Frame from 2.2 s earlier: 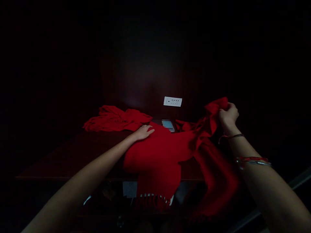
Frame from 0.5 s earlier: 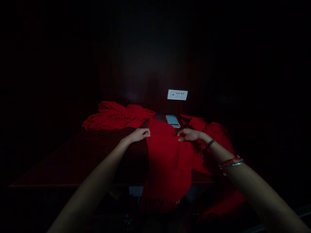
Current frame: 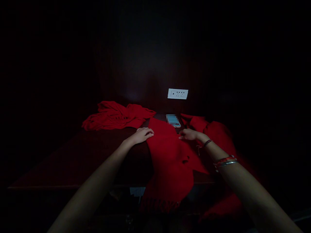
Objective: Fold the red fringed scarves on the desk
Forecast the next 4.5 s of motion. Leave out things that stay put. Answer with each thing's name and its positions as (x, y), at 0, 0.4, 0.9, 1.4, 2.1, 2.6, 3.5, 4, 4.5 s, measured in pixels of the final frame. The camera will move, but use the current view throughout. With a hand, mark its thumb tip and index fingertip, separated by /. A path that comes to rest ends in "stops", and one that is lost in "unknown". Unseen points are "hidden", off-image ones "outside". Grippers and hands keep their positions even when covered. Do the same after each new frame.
red fringed scarf: (171, 154) (175, 153) (170, 150) (165, 150) (170, 154) (172, 154) (168, 149) stops
left hand: (152, 135)/(153, 135) (152, 138)/(152, 138) (148, 135)/(147, 135) (153, 155)/(150, 144) (152, 157)/(155, 148) (152, 161)/(161, 153) (157, 132)/(156, 128) (149, 156)/(153, 145) (149, 134)/(151, 130)
right hand: (180, 138)/(180, 139) (186, 133)/(189, 134) (172, 168)/(164, 152) (169, 157)/(165, 142) (185, 161)/(178, 147) (184, 162)/(180, 146) (184, 149)/(178, 138) (184, 155)/(178, 141) (175, 147)/(171, 134)

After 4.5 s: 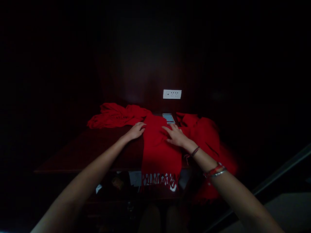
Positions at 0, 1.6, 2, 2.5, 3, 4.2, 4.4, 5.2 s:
red fringed scarf: (161, 144) (163, 142) (160, 142) (160, 140) (160, 142) (144, 139) (130, 136) (141, 140)
left hand: (145, 129)/(147, 126) (154, 133)/(155, 128) (150, 138)/(152, 130) (150, 137)/(151, 131) (150, 139)/(151, 130) (126, 113)/(118, 103) unknown
right hand: (167, 140)/(164, 129) (167, 128)/(169, 120) (170, 143)/(171, 129) (187, 135)/(180, 132) unknown

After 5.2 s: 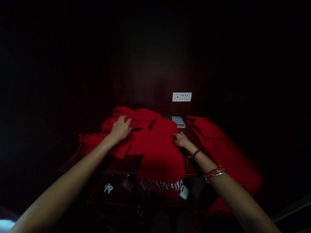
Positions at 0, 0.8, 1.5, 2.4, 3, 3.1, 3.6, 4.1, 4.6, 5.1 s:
red fringed scarf: (151, 144) (157, 147) (151, 148) (153, 150) (155, 148) (156, 148) (158, 149) stops
left hand: (130, 127)/(130, 120) (159, 142)/(155, 138) (159, 134)/(150, 129) (159, 135)/(155, 130) (161, 135)/(162, 130) (162, 136)/(161, 131) (161, 136)/(162, 130) (163, 137)/(163, 131) (157, 138)/(155, 131) (152, 141)/(156, 136)

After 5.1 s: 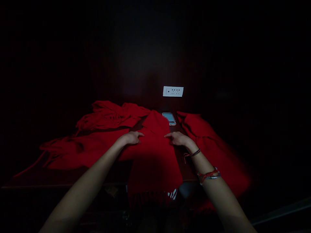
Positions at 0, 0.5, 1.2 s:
left hand: (139, 142)/(143, 136) (148, 137)/(146, 130) (147, 133)/(147, 129)
right hand: (172, 143)/(164, 138) (163, 134)/(162, 129) (155, 138)/(157, 130)

